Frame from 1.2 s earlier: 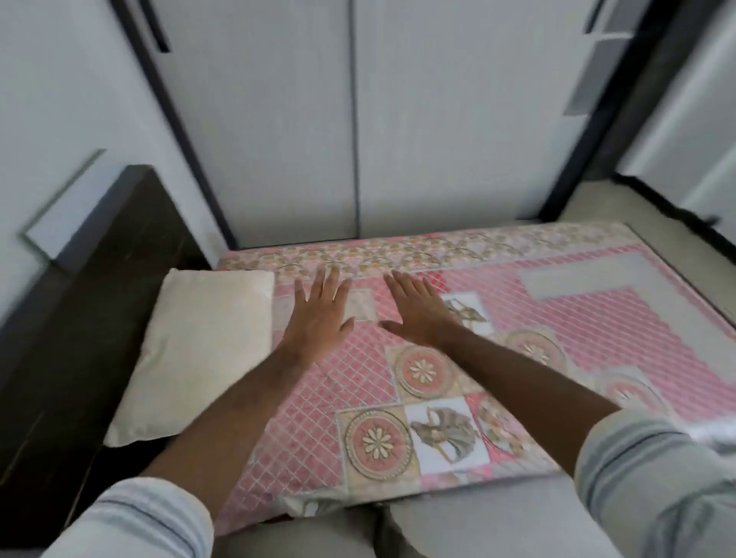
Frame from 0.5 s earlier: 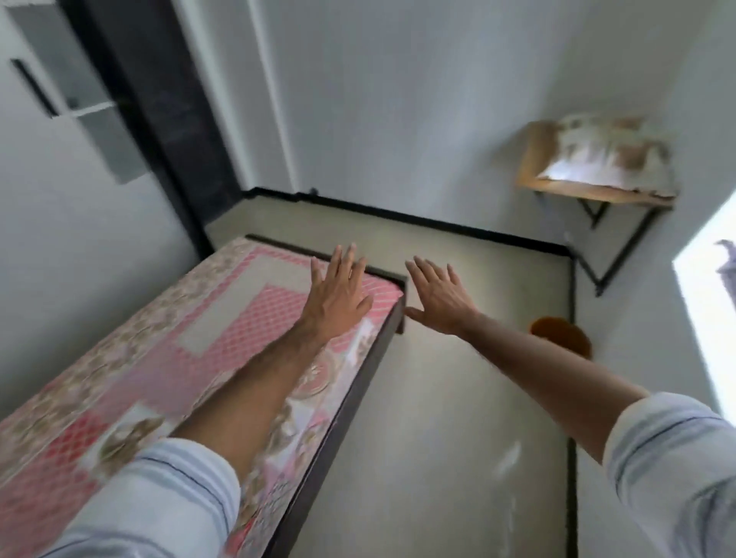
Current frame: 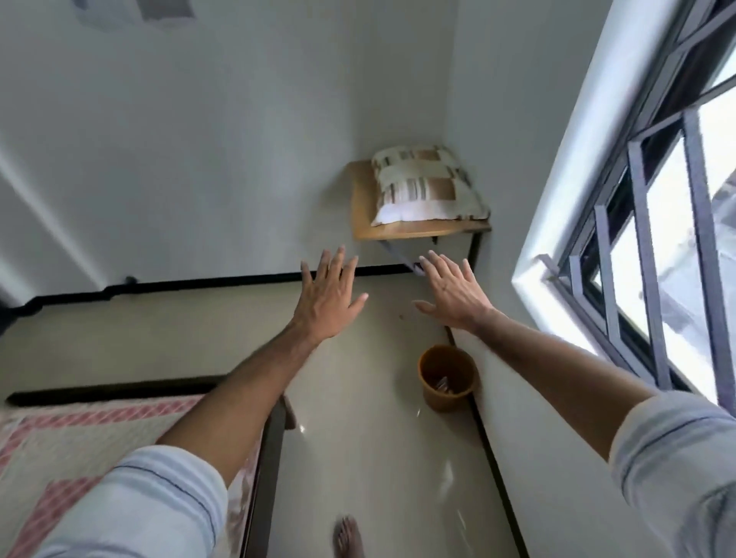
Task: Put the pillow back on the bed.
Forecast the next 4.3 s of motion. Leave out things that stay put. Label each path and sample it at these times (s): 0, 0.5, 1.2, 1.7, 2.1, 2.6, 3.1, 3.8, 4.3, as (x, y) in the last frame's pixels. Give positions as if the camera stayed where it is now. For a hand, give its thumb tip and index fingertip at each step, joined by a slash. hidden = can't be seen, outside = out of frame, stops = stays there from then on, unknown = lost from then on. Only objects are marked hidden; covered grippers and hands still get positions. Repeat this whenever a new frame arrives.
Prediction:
cream and brown patterned pillow: (423, 184) (423, 184) (421, 183) (420, 197) (428, 195) (491, 187) (588, 414) hidden hidden
left hand: (365, 294)/(350, 257) (390, 180)/(385, 159) (401, 156)/(392, 148) (400, 156)/(384, 165) (400, 153)/(394, 168) (443, 143)/(446, 145) (538, 271)/(583, 239) unknown
right hand: (414, 302)/(425, 255) (432, 190)/(448, 162) (442, 153)/(455, 143) (433, 150)/(453, 168) (434, 139)/(439, 138) (466, 168)/(498, 148) (476, 400)/(549, 503) unknown

